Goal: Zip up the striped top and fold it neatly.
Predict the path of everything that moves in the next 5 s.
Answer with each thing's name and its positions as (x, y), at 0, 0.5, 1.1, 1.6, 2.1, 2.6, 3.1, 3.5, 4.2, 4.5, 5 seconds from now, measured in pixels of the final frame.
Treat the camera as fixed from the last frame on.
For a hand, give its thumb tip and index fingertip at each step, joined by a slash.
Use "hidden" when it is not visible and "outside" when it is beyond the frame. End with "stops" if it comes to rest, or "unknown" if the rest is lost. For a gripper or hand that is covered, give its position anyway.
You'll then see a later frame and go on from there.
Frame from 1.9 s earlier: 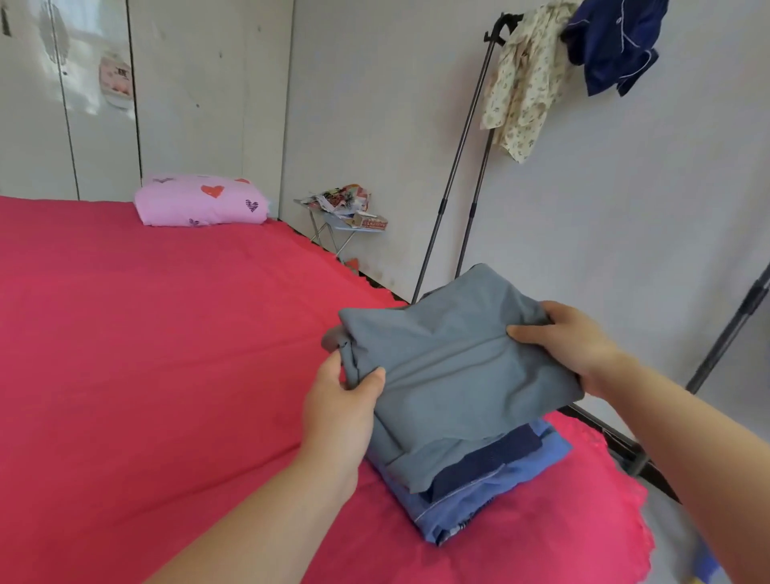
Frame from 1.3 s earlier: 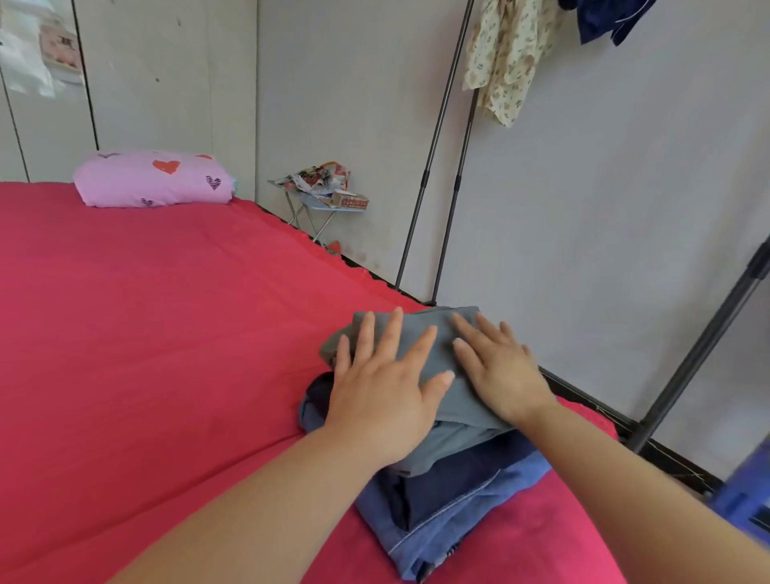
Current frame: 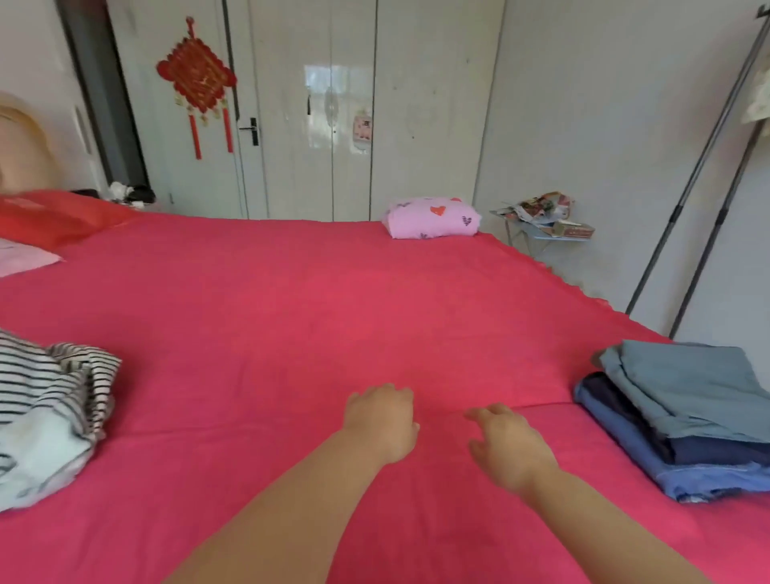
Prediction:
black-and-white striped zip top: (48, 409) (48, 409) (56, 419) (96, 472) (332, 454) (348, 463) (409, 472) (388, 490) (401, 452) (374, 374) (336, 340)
left hand: (416, 418)/(406, 392) (23, 468)/(20, 440) outside (168, 559)/(194, 537) outside/(238, 533) (164, 524)/(156, 459) (223, 489)/(243, 465) (238, 548)/(280, 488) (231, 367)/(241, 371) (171, 199)/(185, 202) outside/(153, 1)
right hand: (471, 438)/(462, 410) (149, 467)/(156, 429) (34, 431)/(49, 408) (89, 451)/(70, 451) (400, 408)/(372, 413) outside/(240, 567) (393, 403)/(393, 417) (435, 419)/(431, 432) (446, 374)/(452, 370) (467, 250)/(461, 249) (468, 227)/(471, 248)

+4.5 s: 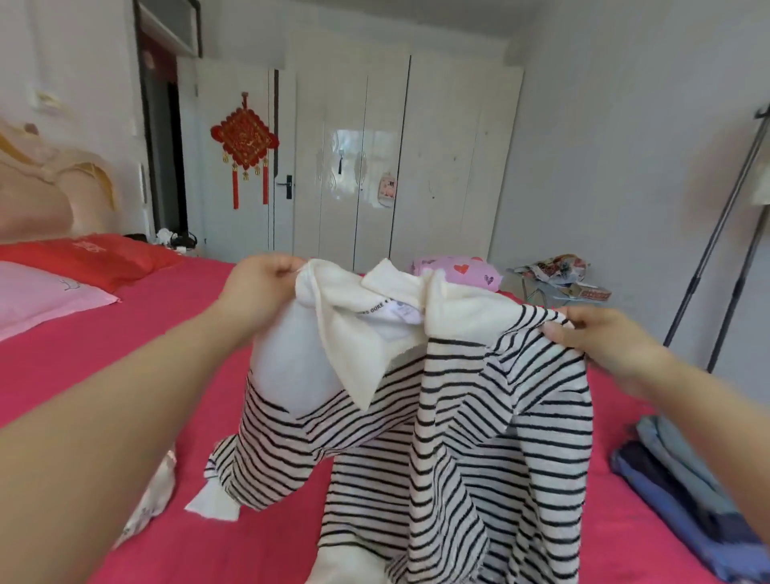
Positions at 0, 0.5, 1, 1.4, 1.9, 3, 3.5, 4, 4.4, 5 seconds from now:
black-and-white striped zip top: (421, 427) (404, 393) (358, 431) (398, 371) (407, 320) (386, 412) (384, 492) (382, 513) (385, 533) (388, 566)
left hand: (305, 277)/(314, 279) (370, 146)/(361, 168) (408, 194)/(398, 212) (277, 125)/(264, 136) outside (314, 295)/(305, 311) (335, 415)/(331, 392) (345, 457)/(343, 432) (361, 531)/(349, 494) outside/(336, 567)
right hand: (539, 328)/(534, 327) (541, 310)/(542, 326) (392, 356)/(379, 363) (613, 213)/(600, 225) (695, 63)/(680, 87) (484, 320)/(505, 342) (450, 412)/(449, 399) (415, 464)/(415, 442) (426, 525)/(434, 494) outside/(483, 576)

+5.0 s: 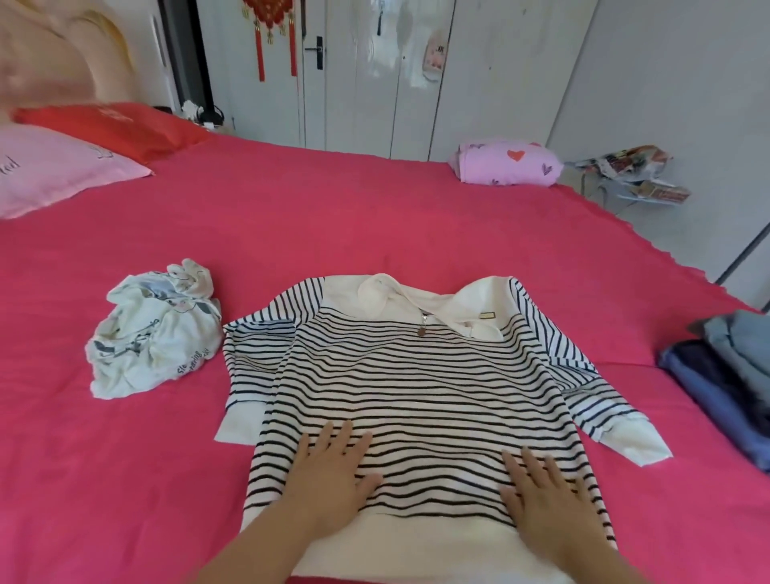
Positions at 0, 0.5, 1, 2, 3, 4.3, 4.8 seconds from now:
black-and-white striped zip top: (421, 421) (419, 412) (395, 386) (409, 394) (424, 391) (422, 391) (417, 403)
left hand: (389, 468)/(371, 418) (363, 433)/(352, 400) (239, 373)/(239, 373) (287, 368)/(266, 362) (357, 342)/(338, 326) (430, 382)/(419, 347) (499, 387)/(491, 351)
right hand: (491, 475)/(511, 441) (388, 441)/(397, 403) (379, 408)/(384, 382) (374, 382)/(374, 373) (482, 411)/(473, 403) (423, 437)/(411, 406) (604, 409)/(636, 403)

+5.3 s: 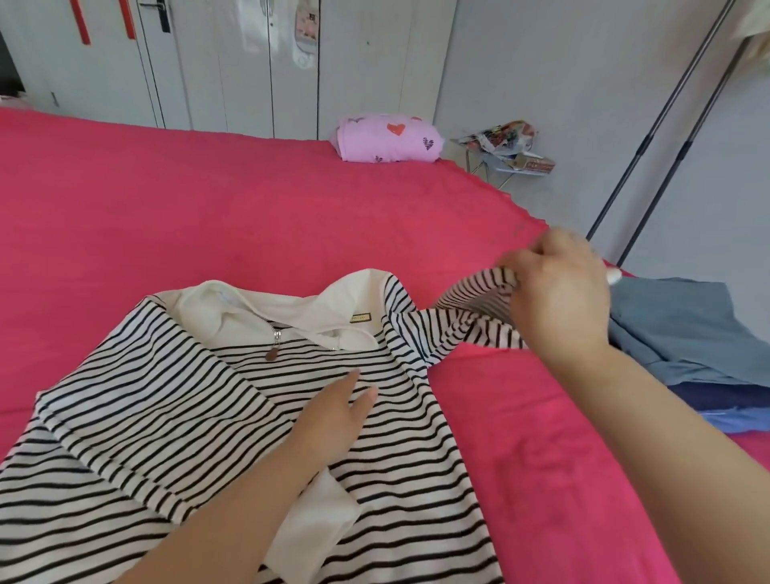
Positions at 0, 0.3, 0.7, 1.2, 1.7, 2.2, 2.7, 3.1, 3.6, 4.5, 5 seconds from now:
black-and-white striped zip top: (265, 440) (239, 454) (241, 461) (262, 463) (246, 483) (241, 469) (246, 413) (259, 384) (267, 366) (274, 380) (259, 377)
left hand: (376, 381)/(361, 360) (265, 341)/(311, 373) (272, 426)/(284, 398) (230, 461)/(230, 388) (184, 494)/(199, 409) (257, 504)/(258, 434) (255, 405)/(262, 392) (199, 316)/(215, 297) (214, 290)/(214, 284) (260, 306)/(255, 278) (250, 294)/(258, 280)
right hand: (537, 277)/(521, 270) (253, 528)/(262, 536) (343, 421)/(330, 393) (413, 376)/(413, 355) (327, 429)/(338, 394) (291, 438)/(326, 402) (309, 321)/(285, 297) (320, 279)/(317, 284) (308, 273)/(328, 272) (286, 297)/(295, 276) (271, 365)/(255, 352)

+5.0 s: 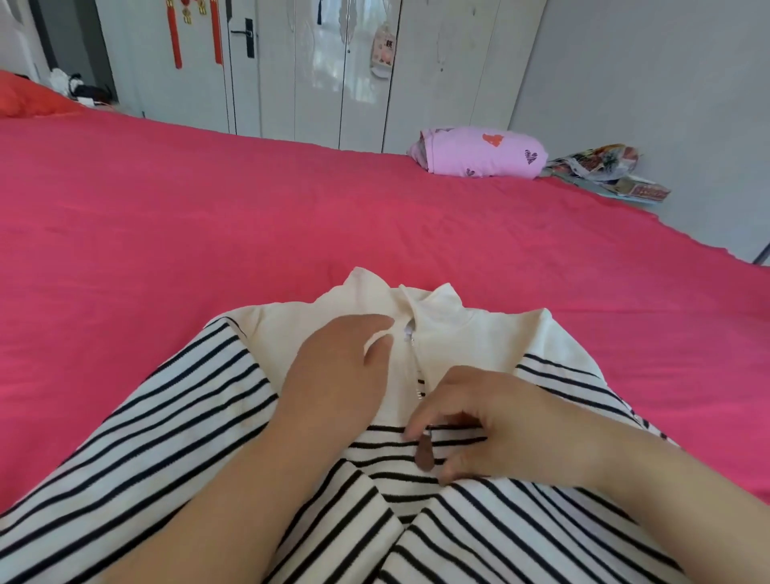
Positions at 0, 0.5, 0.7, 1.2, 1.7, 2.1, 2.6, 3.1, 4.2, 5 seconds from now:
black-and-white striped zip top: (403, 494) (398, 485) (396, 487) (400, 485) (387, 477) (389, 481) (409, 504) hidden hidden hidden
left hand: (385, 323)/(391, 298) (426, 413)/(417, 420) (442, 441)/(437, 402) (464, 500)/(450, 405) (465, 471)/(454, 414) (266, 318)/(251, 290) (243, 276)/(245, 269) unknown
right hand: (426, 469)/(394, 438) (432, 388)/(433, 391) (426, 370)/(431, 376) (418, 330)/(420, 333) (405, 293)/(406, 295) (511, 330)/(507, 316) (557, 287)/(549, 284) unknown

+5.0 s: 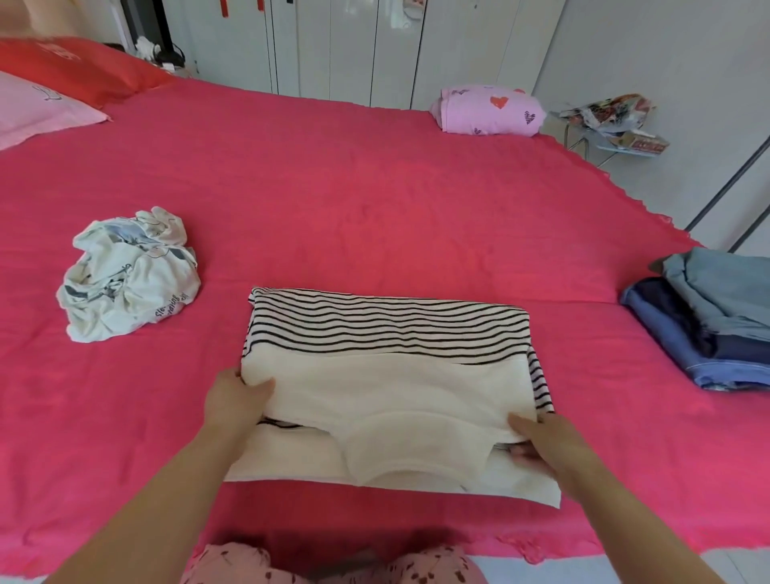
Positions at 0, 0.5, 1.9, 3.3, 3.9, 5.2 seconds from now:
black-and-white striped zip top: (391, 391) (390, 392) (383, 392) (302, 384) (315, 362) (318, 387)
left hand: (280, 374)/(259, 370) (306, 406)/(246, 360) (451, 402)/(424, 368) (254, 358)/(226, 301) (302, 325)/(292, 298) (263, 339)/(244, 356)
right hand: (509, 418)/(510, 429) (506, 447)/(514, 434) (514, 399)/(514, 394) (298, 423)/(326, 381) (330, 321)/(337, 303) (359, 365)/(379, 367)

